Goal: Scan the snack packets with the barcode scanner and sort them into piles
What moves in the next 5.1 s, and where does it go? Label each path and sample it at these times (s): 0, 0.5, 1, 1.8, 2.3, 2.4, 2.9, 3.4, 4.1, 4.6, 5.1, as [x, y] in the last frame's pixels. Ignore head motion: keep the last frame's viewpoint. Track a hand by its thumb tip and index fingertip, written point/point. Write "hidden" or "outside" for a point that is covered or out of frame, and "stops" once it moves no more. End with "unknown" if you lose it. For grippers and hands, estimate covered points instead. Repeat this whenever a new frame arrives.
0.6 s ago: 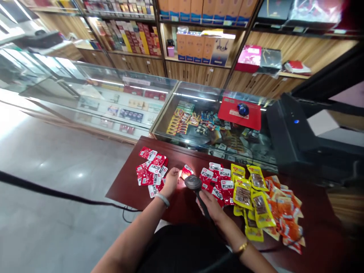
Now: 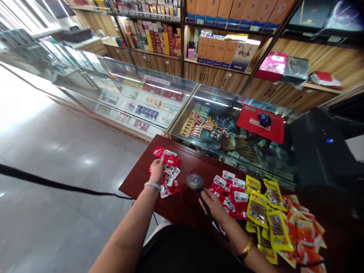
black handheld barcode scanner: [198, 187] [213, 191] [245, 206] [213, 197] [204, 191] [204, 191] [215, 193] [238, 202] [207, 198] [206, 198] [234, 207]
red and white snack packet: hidden [212, 204] [212, 204] [197, 182] [190, 170] [181, 161] [181, 152] stops
red and white snack packet: [218, 185] [218, 185] [218, 185] [218, 185] [218, 185] [218, 185] [218, 185] [216, 183] [190, 174] [179, 162] [182, 160]
left hand: [165, 157]/[164, 161] [173, 162]/[170, 162] [220, 191]/[214, 183] [194, 177]/[195, 182] [183, 163]/[183, 167] [176, 158]/[177, 161] [172, 159]/[170, 156] [212, 187]/[209, 181] [188, 175]/[185, 176] [175, 164]/[173, 162] [216, 179]/[216, 172]
right hand: [201, 191]/[198, 193] [217, 195]/[214, 201] [250, 211]/[247, 219] [217, 201]/[212, 202] [207, 195]/[204, 198] [207, 195]/[203, 196] [218, 198]/[215, 201] [243, 206]/[238, 210] [211, 203]/[206, 203] [210, 202]/[205, 202] [239, 213]/[234, 217]

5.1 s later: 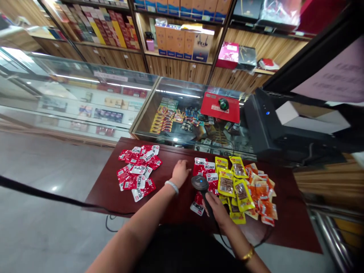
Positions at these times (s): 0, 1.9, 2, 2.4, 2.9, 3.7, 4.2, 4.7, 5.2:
black handheld barcode scanner: [202, 190] hidden [183, 185] [203, 187] [221, 193] [176, 192] [172, 191] [200, 189] [220, 198]
red and white snack packet: [199, 166] [125, 170] [126, 169] [129, 165] hidden hidden hidden hidden hidden
red and white snack packet: [209, 168] [209, 168] [209, 168] [209, 168] [206, 165] [164, 172] [148, 166] [134, 159] hidden
left hand: [188, 169]/[187, 162] [129, 167]/[127, 173] unknown

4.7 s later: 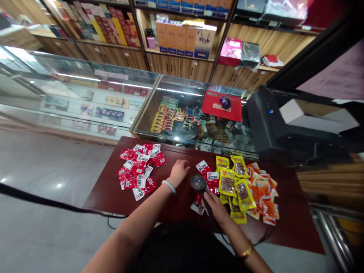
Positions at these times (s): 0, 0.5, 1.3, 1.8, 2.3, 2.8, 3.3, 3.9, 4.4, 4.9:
black handheld barcode scanner: [201, 189] [221, 197] [226, 194] [189, 188] [165, 189] [170, 187] [180, 187] [208, 192] [190, 189] [187, 192]
red and white snack packet: [213, 179] [213, 179] [211, 180] [170, 177] [146, 177] [157, 173] stops
red and white snack packet: [203, 169] [203, 169] [203, 169] [203, 169] [203, 169] [203, 169] [203, 169] [199, 169] [177, 167] [157, 163]
left hand: [187, 167]/[188, 163] [213, 174]/[213, 170] [209, 181]/[211, 178] [163, 177]/[163, 176] [137, 179]/[137, 178] [150, 178]/[148, 178] [155, 185]/[153, 182] [195, 172]/[193, 167] [177, 168]/[172, 169] [154, 167]/[151, 168]
right hand: [204, 193]/[202, 197] [225, 202]/[222, 207] [229, 199]/[226, 202] [192, 192]/[194, 199] [166, 191]/[168, 192] [171, 190]/[172, 191] [183, 191]/[181, 191] [212, 195]/[207, 196] [194, 193]/[193, 197] [189, 195]/[189, 198]

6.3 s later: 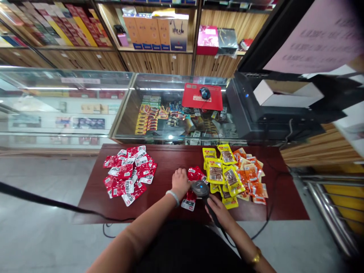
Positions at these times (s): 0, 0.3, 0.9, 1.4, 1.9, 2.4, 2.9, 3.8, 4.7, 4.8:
black handheld barcode scanner: [203, 194] [202, 191] [164, 189] [175, 188] [206, 188] [194, 191] [163, 191] [196, 192] [195, 188] [187, 189]
red and white snack packet: [192, 176] [190, 177] [153, 187] [135, 182] [138, 179] [138, 179] hidden hidden hidden hidden
red and white snack packet: [189, 201] [189, 201] [189, 201] [189, 201] [191, 201] [176, 187] [158, 185] [145, 176] stops
red and white snack packet: hidden hidden hidden hidden [192, 192] [192, 192] [192, 192] [192, 192] [180, 185] [173, 186]
left hand: [194, 179]/[186, 174] [187, 182]/[184, 177] [155, 187]/[148, 184] [135, 184]/[127, 177] [193, 203]/[189, 184] [174, 187]/[169, 179] [155, 185]/[150, 177] [181, 184]/[180, 178] [182, 188]/[177, 184] [177, 189]/[171, 185]
right hand: [207, 198]/[204, 197] [206, 195]/[203, 195] [167, 191]/[167, 192] [178, 192]/[179, 195] [210, 190]/[210, 196] [198, 193]/[197, 197] [166, 193]/[166, 195] [199, 195]/[197, 196] [198, 192]/[197, 195] [191, 192]/[190, 195]

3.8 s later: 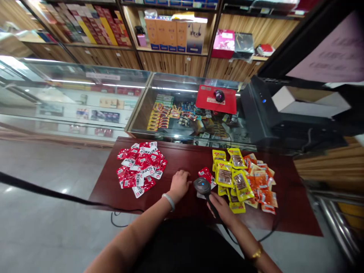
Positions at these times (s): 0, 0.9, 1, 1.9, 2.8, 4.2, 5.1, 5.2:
black handheld barcode scanner: [205, 191] [205, 187] [197, 187] [163, 182] [221, 189] [149, 184] [156, 183] [160, 184]
red and white snack packet: [202, 192] [190, 182] [184, 182] [137, 178] [151, 171] hidden hidden hidden
red and white snack packet: [207, 177] [207, 177] [207, 177] [207, 177] [209, 175] [137, 178] [129, 166] [128, 162]
left hand: [189, 182]/[189, 177] [190, 186]/[185, 181] [185, 186]/[180, 182] [143, 176]/[137, 173] [210, 180]/[210, 176] [130, 172]/[129, 180] [129, 169]/[121, 171] [129, 170]/[121, 172]
right hand: [208, 194]/[205, 196] [209, 191]/[206, 194] [201, 190]/[199, 193] [166, 185]/[166, 185] [225, 195]/[220, 196] [151, 184]/[155, 189] [158, 186]/[161, 189] [162, 186]/[164, 189]

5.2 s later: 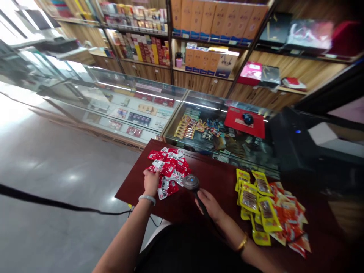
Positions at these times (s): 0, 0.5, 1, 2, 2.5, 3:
black handheld barcode scanner: [193, 188] [239, 202] [271, 216] [225, 187] [246, 199] [265, 208]
yellow snack packet: [249, 197] [249, 197] [247, 190] [198, 160] [197, 157] [197, 157]
left hand: [160, 169]/[152, 169] [221, 192]/[222, 190] [244, 197]/[241, 195] [194, 162]/[195, 162] [225, 184]/[225, 181] [245, 195]/[242, 193]
right hand: [198, 191]/[195, 195] [247, 208]/[240, 214] [279, 222]/[271, 231] [232, 191]/[228, 198] [254, 204]/[246, 209] [274, 213]/[265, 220]

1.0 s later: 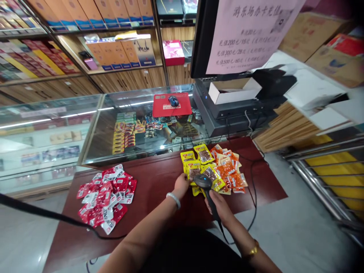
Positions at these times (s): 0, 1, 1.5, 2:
black handheld barcode scanner: [205, 187] [157, 188] [184, 185] [200, 184]
yellow snack packet: [193, 171] [139, 170] [136, 167] [136, 167]
left hand: [192, 179]/[190, 178] [134, 175]/[137, 173] [172, 178]/[172, 175] [192, 177]/[191, 175]
right hand: [209, 190]/[209, 200] [161, 191]/[165, 197] [188, 187]/[187, 194] [204, 185]/[203, 194]

